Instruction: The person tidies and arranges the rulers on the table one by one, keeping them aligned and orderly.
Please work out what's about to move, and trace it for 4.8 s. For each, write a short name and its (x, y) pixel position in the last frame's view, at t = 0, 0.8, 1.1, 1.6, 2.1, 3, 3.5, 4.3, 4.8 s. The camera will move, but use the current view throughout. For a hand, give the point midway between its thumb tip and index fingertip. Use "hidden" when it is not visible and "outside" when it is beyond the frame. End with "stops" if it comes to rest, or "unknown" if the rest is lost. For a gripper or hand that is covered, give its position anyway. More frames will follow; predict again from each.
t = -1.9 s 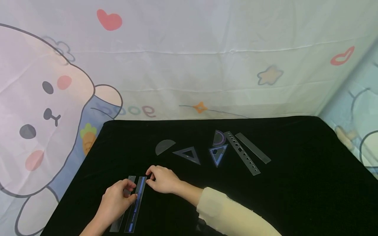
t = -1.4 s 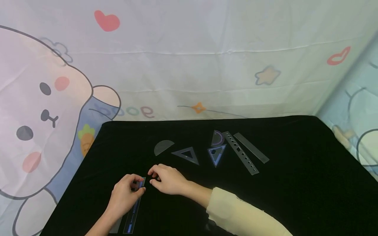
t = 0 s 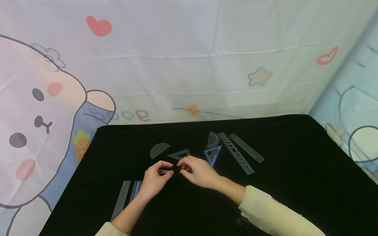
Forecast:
left hand: (172, 165) (187, 152) (194, 150) (206, 146) (213, 143) (222, 143) (223, 142) stops
right hand: (179, 166) (201, 157) (210, 155) (222, 149) (231, 145) (237, 146) stops

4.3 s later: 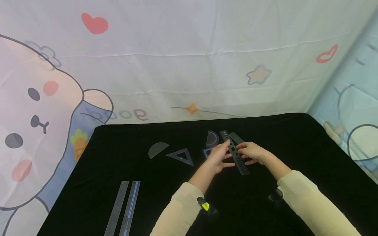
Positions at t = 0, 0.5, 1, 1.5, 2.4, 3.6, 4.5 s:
clear stencil ruler with shape cutouts: (234, 152) (234, 151) (233, 152) (235, 153) (236, 152) (231, 159) (223, 164)
left hand: (225, 140) (225, 140) (224, 142) (224, 141) (225, 143) (218, 143) (212, 145)
right hand: (233, 147) (234, 146) (234, 146) (234, 148) (234, 146) (229, 151) (222, 158)

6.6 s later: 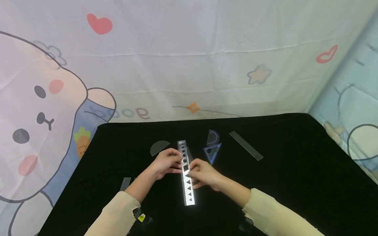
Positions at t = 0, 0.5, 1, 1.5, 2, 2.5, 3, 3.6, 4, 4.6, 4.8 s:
clear stencil ruler with shape cutouts: (186, 172) (176, 176) (167, 181) (160, 186) (156, 190) (153, 193) (150, 195) (150, 197) stops
left hand: (181, 153) (173, 157) (166, 162) (160, 165) (157, 168) (154, 171) (151, 173) (151, 175) stops
right hand: (188, 168) (178, 173) (170, 178) (164, 182) (161, 186) (159, 189) (157, 190) stops

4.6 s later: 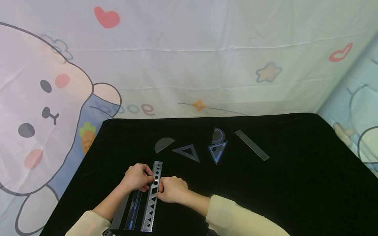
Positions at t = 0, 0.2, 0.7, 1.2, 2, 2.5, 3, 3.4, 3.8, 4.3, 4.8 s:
left hand: (154, 174) (154, 174) (154, 174) (154, 172) (156, 162) (165, 157) (173, 148) (181, 145) (194, 143) (208, 142) (218, 143)
right hand: (161, 188) (161, 189) (161, 188) (165, 187) (177, 182) (188, 174) (199, 164) (208, 156) (217, 148) (231, 139) (241, 135)

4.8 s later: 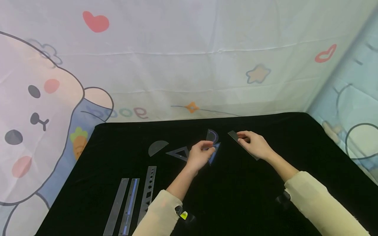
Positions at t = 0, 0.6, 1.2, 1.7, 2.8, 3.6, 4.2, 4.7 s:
left hand: (211, 144) (217, 145) (222, 144) (228, 144) (232, 140) (232, 141) (230, 141) (227, 140)
right hand: (234, 135) (242, 136) (245, 138) (243, 140) (244, 140) (240, 144) (239, 143) (237, 144)

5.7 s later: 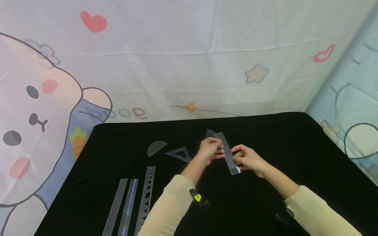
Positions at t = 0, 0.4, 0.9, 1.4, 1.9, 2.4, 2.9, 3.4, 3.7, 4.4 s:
plain clear straight ruler: (228, 153) (222, 155) (216, 159) (208, 162) (199, 169) (192, 175) (184, 181) (175, 188) (172, 192) (164, 199)
left hand: (218, 140) (214, 142) (209, 144) (202, 147) (195, 154) (188, 159) (181, 164) (173, 170) (170, 173) (164, 179)
right hand: (229, 152) (224, 152) (215, 147) (206, 149) (198, 155) (192, 160) (185, 166) (178, 172) (175, 176) (169, 183)

